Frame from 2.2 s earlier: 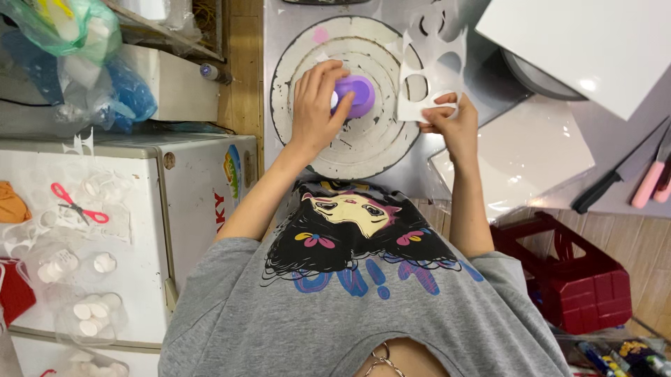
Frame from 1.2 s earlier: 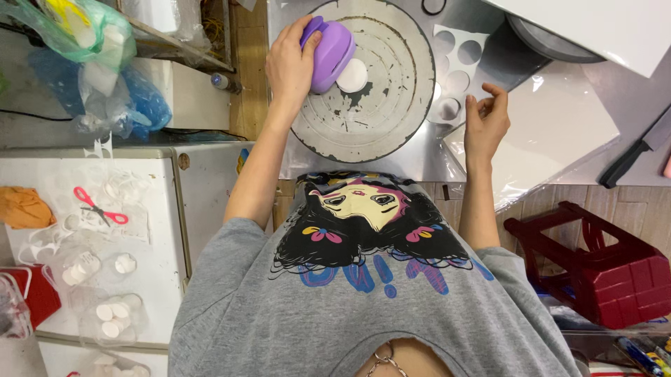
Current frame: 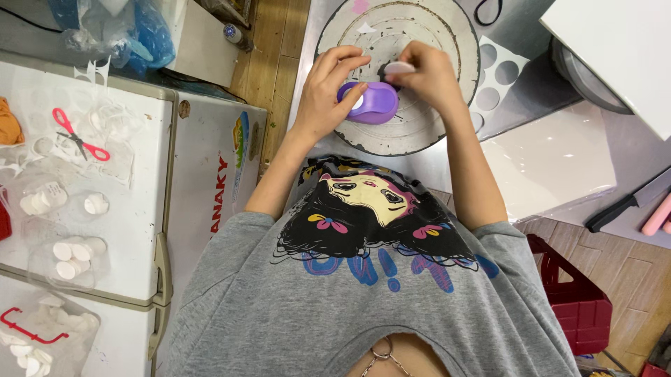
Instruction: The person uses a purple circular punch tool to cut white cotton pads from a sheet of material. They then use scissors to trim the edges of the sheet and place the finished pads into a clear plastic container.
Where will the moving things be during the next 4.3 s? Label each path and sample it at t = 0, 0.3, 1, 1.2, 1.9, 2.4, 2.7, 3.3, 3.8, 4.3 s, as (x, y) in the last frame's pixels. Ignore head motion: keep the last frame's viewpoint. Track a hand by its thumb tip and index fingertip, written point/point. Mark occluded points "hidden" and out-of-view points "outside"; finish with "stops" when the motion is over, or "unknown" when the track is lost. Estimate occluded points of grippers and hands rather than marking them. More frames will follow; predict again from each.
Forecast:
purple circle punch: (369, 103) (385, 107) stops
stack of round white pads: (399, 70) (410, 60) (422, 92) (413, 102) (426, 91) (426, 86) (419, 77) (413, 65) (428, 79) (428, 69)
left hand: (365, 85)/(366, 59) (400, 73)/(396, 50) (407, 87)/(413, 64) (408, 78)/(412, 68) (405, 97)/(403, 90) (405, 84)/(405, 86) (400, 76)/(403, 77) (395, 62)/(388, 62) (415, 87)/(407, 81) (397, 65)/(398, 60)
right hand: (389, 77)/(403, 64) (406, 62)/(409, 55) (435, 96)/(432, 82) (421, 106)/(423, 89) (436, 103)/(440, 78) (440, 108)/(447, 81) (465, 92)/(455, 85) (447, 82)/(456, 75) (457, 72)/(431, 58) (435, 60)/(432, 47)

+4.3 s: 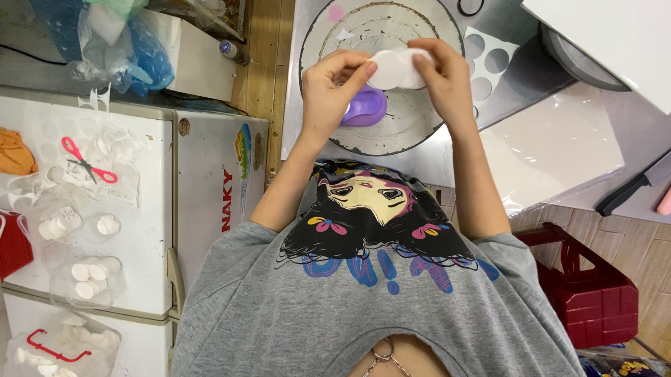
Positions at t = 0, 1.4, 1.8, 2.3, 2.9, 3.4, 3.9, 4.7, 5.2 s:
folded white pad: hidden (399, 92) (404, 108) (414, 122) (412, 127) (414, 120) (407, 101) (390, 112) (384, 101)
left hand: (374, 67)/(374, 62) (386, 97)/(386, 90) (408, 139)/(396, 106) (410, 153)/(402, 124) (406, 150)/(402, 127) (403, 146)/(399, 118) (395, 112)/(373, 103) (392, 109)/(387, 85) (390, 105)/(387, 76)
right hand: (415, 57)/(410, 45) (420, 84)/(426, 72) (414, 95)/(432, 86) (434, 128)/(403, 95) (434, 133)/(405, 106) (434, 134)/(422, 101) (406, 112)/(413, 105) (387, 124)/(394, 121) (396, 109)/(404, 108)

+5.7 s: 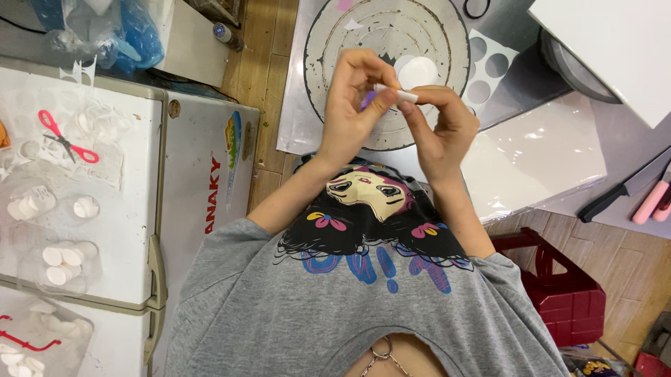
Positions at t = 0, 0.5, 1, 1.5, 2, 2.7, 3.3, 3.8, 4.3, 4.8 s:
folded white pad: (397, 94) (350, 126) (154, 202) (68, 252) (40, 253) (66, 181) (47, 201) stops
left hand: (396, 93)/(380, 74) (334, 127)/(318, 117) (131, 219)/(118, 228) (13, 293)/(1, 289) (0, 277)/outside (59, 192)/(45, 189) (11, 231)/outside (35, 259)/(22, 260) (185, 213)/(167, 190) (323, 230)/(334, 222)
right hand: (399, 104)/(409, 96) (342, 133)/(348, 125) (166, 194)/(161, 180) (64, 248)/(64, 246) (30, 258)/(26, 256) (45, 180)/(45, 181) (52, 189)/(45, 184) (32, 188)/(17, 192) (158, 187)/(137, 177) (313, 146)/(307, 138)

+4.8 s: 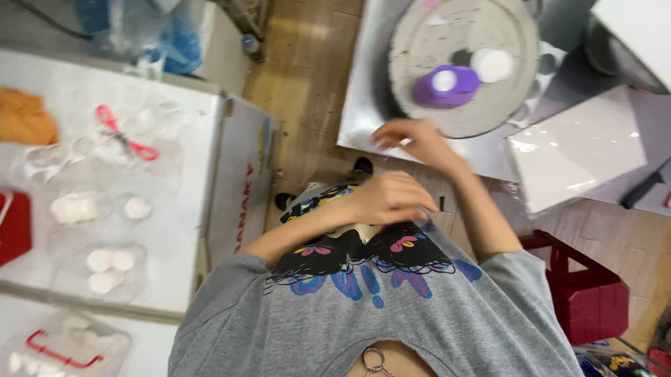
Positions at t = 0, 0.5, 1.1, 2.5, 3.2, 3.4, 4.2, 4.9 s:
stack of round white pads: (491, 65) (472, 75) (479, 73) (514, 81) (515, 92) (514, 91) (473, 88) (473, 83)
left hand: (420, 220)/(430, 211) (433, 147)/(436, 148) (440, 109)/(443, 108) (506, 81)/(496, 79) (465, 70)/(452, 72) (460, 68)/(461, 61) (477, 76)/(472, 75) (486, 97)/(476, 67)
right hand: (388, 143)/(382, 136) (467, 84)/(493, 56) (470, 87)/(487, 66) (534, 87)/(522, 85) (540, 91)/(526, 95) (535, 86)/(522, 94) (500, 99)/(483, 100) (488, 99)/(485, 101)

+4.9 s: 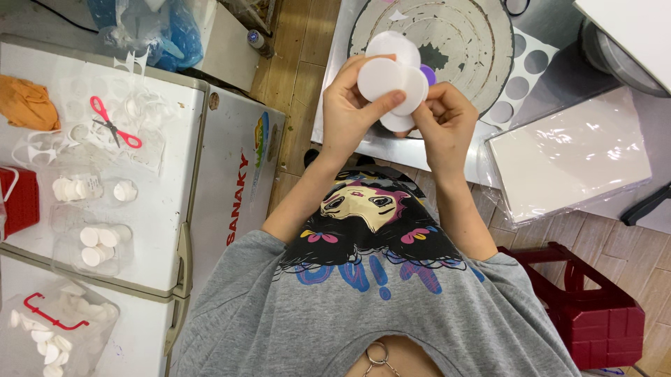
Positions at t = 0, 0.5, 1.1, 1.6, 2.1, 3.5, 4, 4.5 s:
stack of round white pads: (393, 82) (396, 103) (385, 76) (382, 81) (355, 113) (89, 295) (40, 266) (12, 245)
left hand: (400, 96)/(393, 65) (395, 112)/(388, 92) (370, 64)/(366, 27) (361, 82)/(371, 56) (341, 120)/(338, 94) (99, 290)/(57, 295) (50, 265)/outside (20, 246)/outside
right hand: (414, 98)/(414, 101) (414, 107)/(411, 113) (407, 89)/(410, 80) (396, 92)/(411, 70) (371, 81)/(351, 76) (93, 274)/(77, 280) (45, 244)/(31, 252) (13, 220)/(6, 226)

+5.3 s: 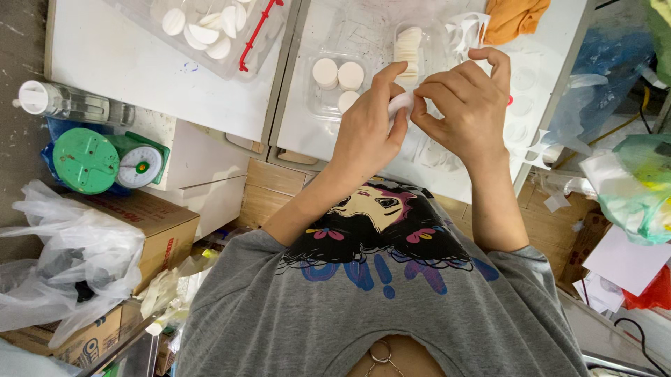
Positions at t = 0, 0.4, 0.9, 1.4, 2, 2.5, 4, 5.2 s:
stack of round white pads: (402, 104) (401, 92) (401, 107) (333, 91) (288, 85) (283, 82) (331, 100) (362, 80)
left hand: (404, 109)/(401, 64) (405, 96)/(401, 49) (399, 100)/(401, 65) (325, 110)/(309, 85) (291, 108)/(272, 79) (286, 105)/(266, 74) (324, 116)/(322, 89) (351, 88)/(384, 65)
right hand: (424, 92)/(427, 96) (442, 77)/(442, 79) (441, 91)/(378, 84) (346, 112)/(344, 100) (312, 108)/(310, 94) (308, 90)/(308, 87) (354, 96)/(348, 96) (364, 145)/(361, 147)

